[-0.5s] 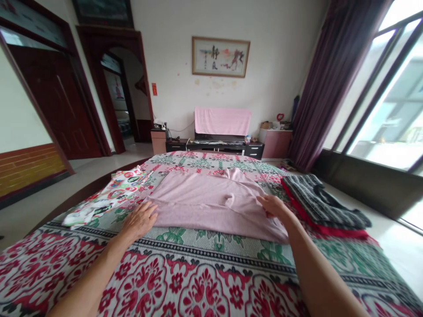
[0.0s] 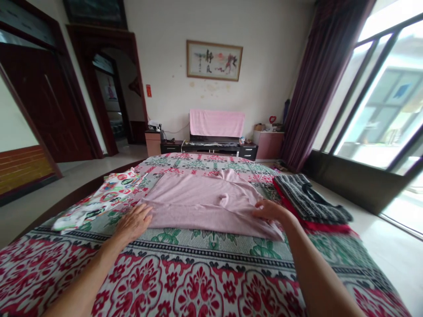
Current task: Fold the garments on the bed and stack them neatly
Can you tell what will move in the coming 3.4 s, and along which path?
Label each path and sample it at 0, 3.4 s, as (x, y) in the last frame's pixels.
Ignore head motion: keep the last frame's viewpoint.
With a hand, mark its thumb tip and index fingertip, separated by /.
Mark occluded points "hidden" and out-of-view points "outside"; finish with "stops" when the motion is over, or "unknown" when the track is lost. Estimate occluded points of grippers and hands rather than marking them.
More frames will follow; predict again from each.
left hand: (149, 215)/(152, 208) (130, 213)/(129, 212)
right hand: (254, 215)/(254, 211) (264, 231)/(262, 223)

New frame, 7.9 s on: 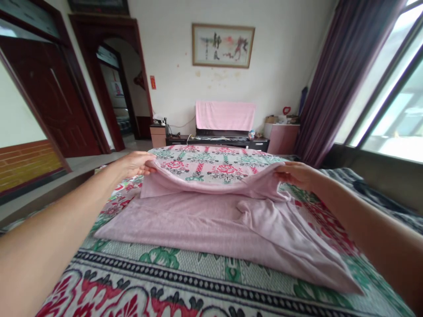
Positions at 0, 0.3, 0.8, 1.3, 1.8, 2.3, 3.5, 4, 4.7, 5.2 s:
left hand: (158, 157)/(156, 158) (172, 157)/(171, 154) (152, 178)/(152, 179) (154, 197)/(154, 193) (149, 192)/(152, 192) (148, 194)/(153, 192) (152, 182)/(152, 184) (151, 187)/(154, 181) (151, 191)/(154, 185) (150, 189)/(151, 182)
right hand: (275, 170)/(276, 166) (268, 160)/(269, 158) (286, 198)/(279, 196) (254, 198)/(261, 202) (255, 204)/(248, 200) (269, 198)/(265, 201) (263, 201)/(261, 202) (279, 197)/(274, 199) (268, 185)/(268, 186) (269, 184)/(266, 179)

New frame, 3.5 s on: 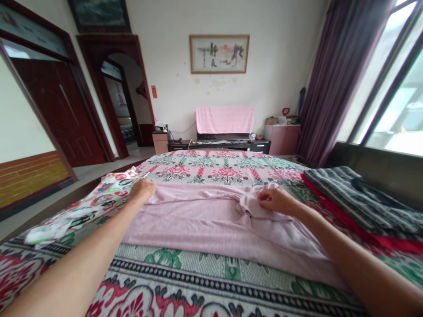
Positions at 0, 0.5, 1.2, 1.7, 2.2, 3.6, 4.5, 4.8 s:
left hand: (155, 187)/(154, 190) (154, 192)/(156, 186) (154, 196)/(157, 190) (152, 195)/(154, 188) (151, 198)/(150, 196) (157, 185)/(160, 177) (162, 190)/(166, 182) (162, 182)/(163, 179)
right hand: (262, 203)/(260, 204) (277, 198)/(273, 201) (267, 186)/(267, 188) (268, 186)/(265, 180) (203, 191)/(200, 190) (194, 189)/(190, 186) (171, 178)/(163, 169) (167, 185)/(156, 175)

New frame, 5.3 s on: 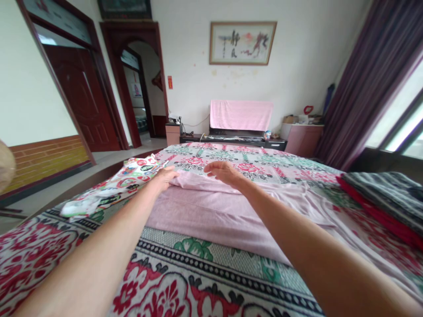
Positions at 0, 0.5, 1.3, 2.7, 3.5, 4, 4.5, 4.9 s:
light pink shirt: (235, 212) (233, 214) (233, 213) (231, 214) (245, 213) (240, 217) (240, 213) (256, 215)
left hand: (180, 175)/(178, 167) (179, 177)/(184, 173) (202, 185)/(198, 183) (191, 185)/(185, 181) (161, 200)/(151, 207) (158, 207)/(148, 207) (153, 206)/(152, 206) (196, 212)/(198, 212)
right hand: (213, 174)/(206, 173) (240, 193)/(234, 193) (252, 189)/(248, 188) (249, 190)/(254, 182) (202, 190)/(192, 185) unknown

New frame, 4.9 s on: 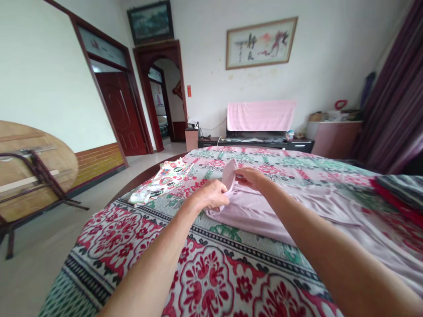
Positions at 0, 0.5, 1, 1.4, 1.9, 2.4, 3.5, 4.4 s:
light pink shirt: (278, 211) (295, 216) (294, 215) (307, 221) (306, 218) (304, 220) (300, 216) (299, 216)
left hand: (225, 205)/(227, 205) (243, 213)/(242, 214) (230, 220)/(227, 208) (225, 206)/(224, 210) (224, 208)/(223, 210) (227, 208)/(225, 207) (221, 202)/(220, 202) (220, 203)/(219, 200)
right hand: (234, 173)/(235, 173) (241, 182)/(241, 173) (252, 182)/(246, 180) (263, 227)/(259, 230) (256, 237)/(257, 246) (241, 251)/(230, 237) (254, 209)/(249, 212) (249, 203)/(244, 206)

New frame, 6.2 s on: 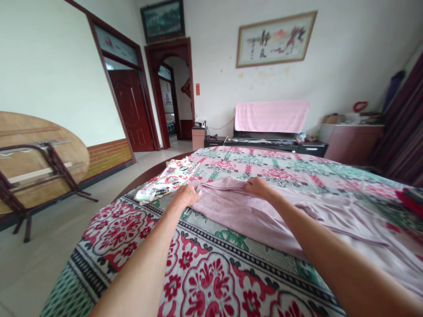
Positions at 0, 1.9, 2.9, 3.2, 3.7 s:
light pink shirt: (278, 217) (270, 213) (272, 218) (268, 218) (266, 216)
left hand: (198, 198)/(194, 201) (214, 185)/(214, 180) unknown
right hand: (247, 187)/(247, 189) (235, 162)/(229, 160) (288, 200)/(280, 199) (290, 197)/(282, 199) (307, 196)/(299, 197)

